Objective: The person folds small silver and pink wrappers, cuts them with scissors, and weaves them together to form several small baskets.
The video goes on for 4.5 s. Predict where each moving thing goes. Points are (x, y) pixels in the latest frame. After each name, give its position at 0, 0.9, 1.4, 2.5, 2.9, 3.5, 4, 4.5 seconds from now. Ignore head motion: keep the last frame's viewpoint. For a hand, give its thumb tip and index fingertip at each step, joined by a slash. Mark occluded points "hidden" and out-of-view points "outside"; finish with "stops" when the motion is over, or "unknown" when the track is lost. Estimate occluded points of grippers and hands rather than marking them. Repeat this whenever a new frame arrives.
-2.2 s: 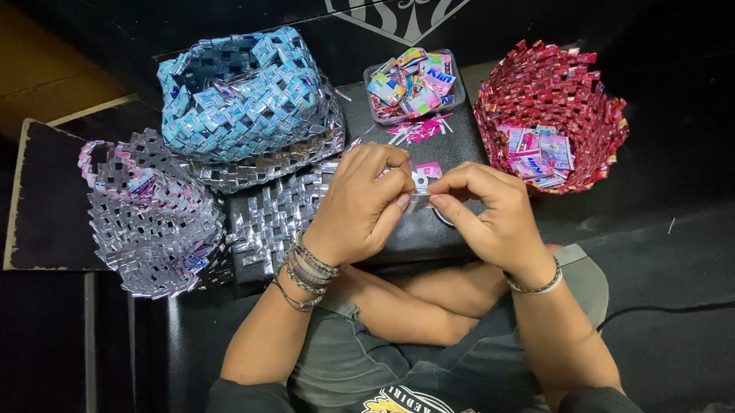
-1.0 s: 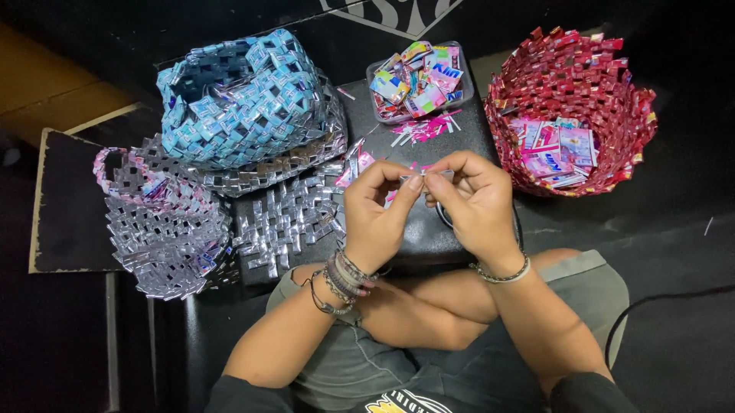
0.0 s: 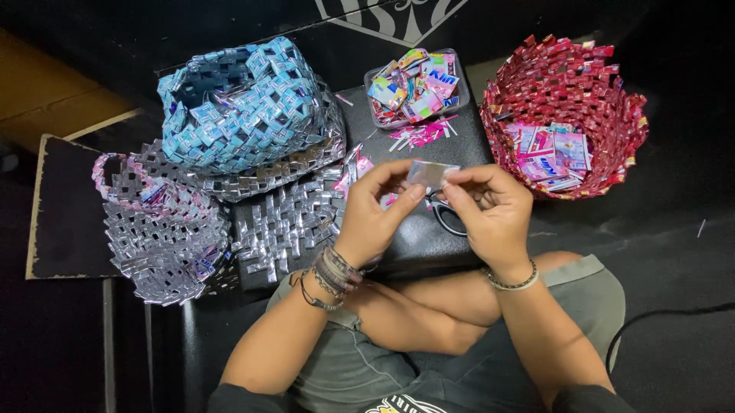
small silver foil wrapper: (431, 174) (434, 198) (437, 207) (433, 206) (428, 199) (424, 189) (436, 191) (428, 190)
left hand: (426, 192)/(420, 166) (424, 200)/(426, 190) (417, 204)/(424, 195) (416, 207)/(420, 218) (411, 202)/(412, 216) (397, 176)/(418, 188) (426, 197)/(429, 181) (410, 184)/(430, 176)
right hand: (448, 186)/(453, 176) (453, 200)/(447, 184) (460, 203)/(455, 199) (448, 194)/(432, 196) (437, 193)/(440, 204) (447, 180)/(448, 189) (467, 172)/(447, 184) (443, 185)/(443, 193)

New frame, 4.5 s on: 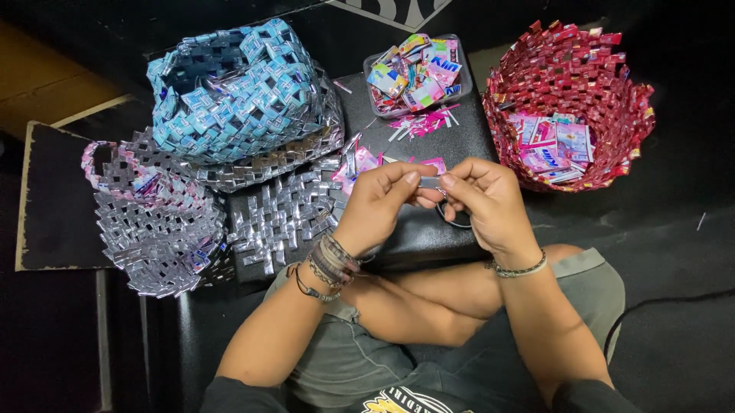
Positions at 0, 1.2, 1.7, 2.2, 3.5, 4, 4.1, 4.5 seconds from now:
small silver foil wrapper: (430, 181) (442, 189) (442, 194) (435, 191) (437, 179) (436, 182) (440, 182) (440, 177)
left hand: (412, 175)/(432, 167) (422, 187)/(429, 176) (433, 196)/(441, 185) (427, 193)/(433, 197) (422, 181)/(424, 191) stops
right hand: (445, 177)/(445, 185) (460, 187)/(457, 175) (459, 197)/(450, 201) (451, 187)/(445, 180) (442, 178)/(442, 184) (453, 169)/(447, 187) (458, 165)/(449, 187) (460, 164)/(445, 184)

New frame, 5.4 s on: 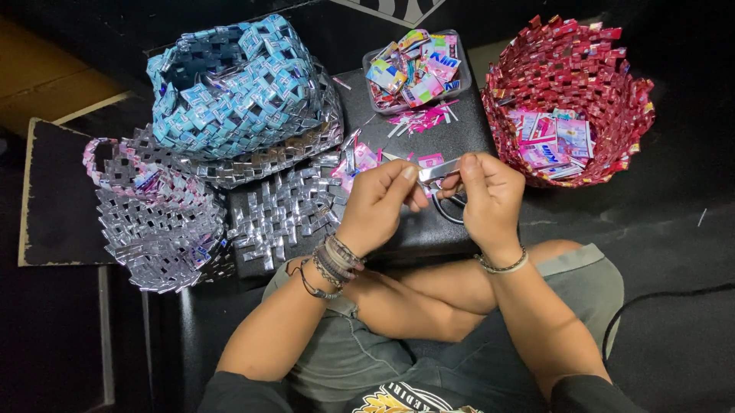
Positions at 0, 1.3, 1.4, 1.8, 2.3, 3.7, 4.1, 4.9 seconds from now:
small silver foil wrapper: (439, 171) (435, 167) (435, 166) (433, 165) (424, 163) (413, 183) (378, 179) (368, 181)
left hand: (407, 171)/(426, 181) (431, 182)/(434, 178) (430, 181)/(434, 179) (428, 179)/(428, 184) (416, 172)/(420, 180) (407, 177)/(421, 169) (356, 168)/(383, 168) (337, 176)/(326, 175)
right hand: (468, 153)/(447, 182) (450, 176)/(452, 163) (449, 176)/(454, 163) (444, 174)/(453, 156) (431, 172)/(439, 168) (426, 187)/(429, 194) (382, 214)/(394, 197) (392, 175)/(411, 173)

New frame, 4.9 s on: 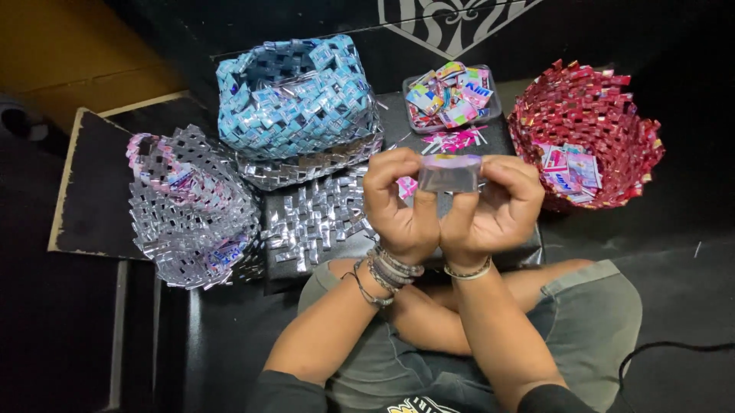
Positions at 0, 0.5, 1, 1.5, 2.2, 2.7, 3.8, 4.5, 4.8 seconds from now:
small silver foil wrapper: (449, 174) (448, 169) (464, 195) (464, 235) (484, 213) (494, 223) (485, 248) (467, 190) (456, 185)
left hand: (426, 167)/(414, 165) (432, 165)/(433, 162) (449, 196)/(453, 189) (452, 236)/(447, 233) (469, 205)/(457, 194) (482, 212)/(487, 210) (458, 251)/(460, 240) (461, 188)/(456, 198) (460, 189)/(461, 178)
right hand: (466, 171)/(485, 171) (468, 170)/(471, 162) (477, 192)/(486, 192) (481, 244)/(485, 240) (495, 219)/(519, 203) (511, 220)/(514, 214) (523, 262)/(511, 257) (479, 197)/(479, 188) (469, 184)/(468, 185)

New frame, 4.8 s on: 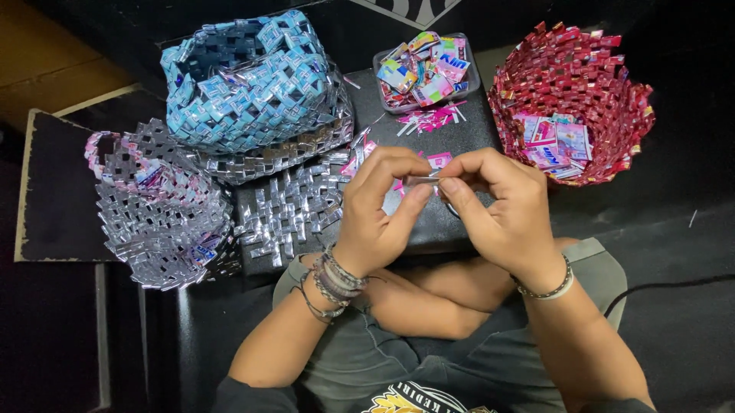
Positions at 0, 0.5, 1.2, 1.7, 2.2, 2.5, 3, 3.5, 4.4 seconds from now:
small silver foil wrapper: (426, 180) (418, 174) (401, 169) (412, 172) (402, 166) (406, 172) (412, 176) (405, 172) (403, 165)
left hand: (429, 185)/(431, 172) (407, 172)/(406, 178) (395, 166)/(396, 174) (395, 168)/(395, 177) (389, 165)/(391, 175) (397, 170)/(395, 178) (396, 170)/(395, 180) (406, 175)/(403, 175) (391, 167)/(391, 165)
right hand: (442, 177)/(441, 178) (434, 173)/(432, 180) (408, 175)/(402, 170) (435, 158)/(422, 167) (413, 172)/(411, 163) (420, 179)/(420, 169) (432, 165)/(420, 171) (414, 170)/(413, 169) (410, 162)/(403, 147)

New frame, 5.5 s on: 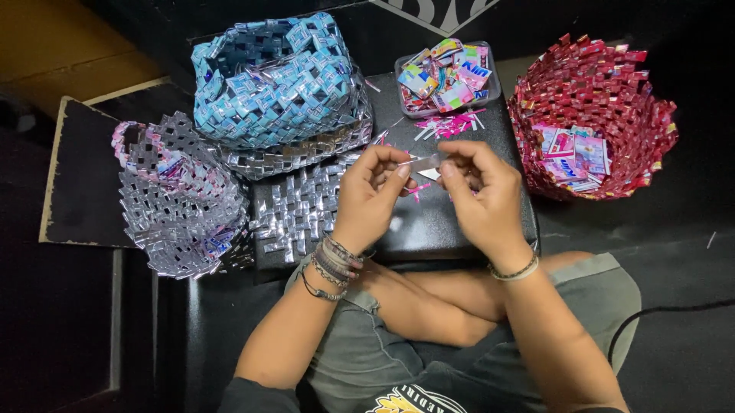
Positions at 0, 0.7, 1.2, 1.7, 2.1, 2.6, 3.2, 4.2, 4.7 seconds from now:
small silver foil wrapper: (423, 163) (440, 173) (427, 173) (430, 174) (425, 170) (423, 168) (436, 176) stops
left hand: (404, 169)/(406, 158) (436, 186)/(430, 154) (420, 174)/(419, 163) (420, 178)/(423, 177) (416, 173)/(418, 154) (410, 172)/(413, 172) (424, 179)/(425, 182) (431, 183)/(430, 182) (421, 181)/(427, 187)
right hand: (448, 164)/(444, 146) (444, 183)/(439, 155) (439, 174)/(432, 162) (437, 176)/(438, 179) (445, 173)/(453, 163) (474, 156)/(462, 148) (454, 160)/(449, 181) (450, 172)/(449, 188) (443, 181)/(446, 181)

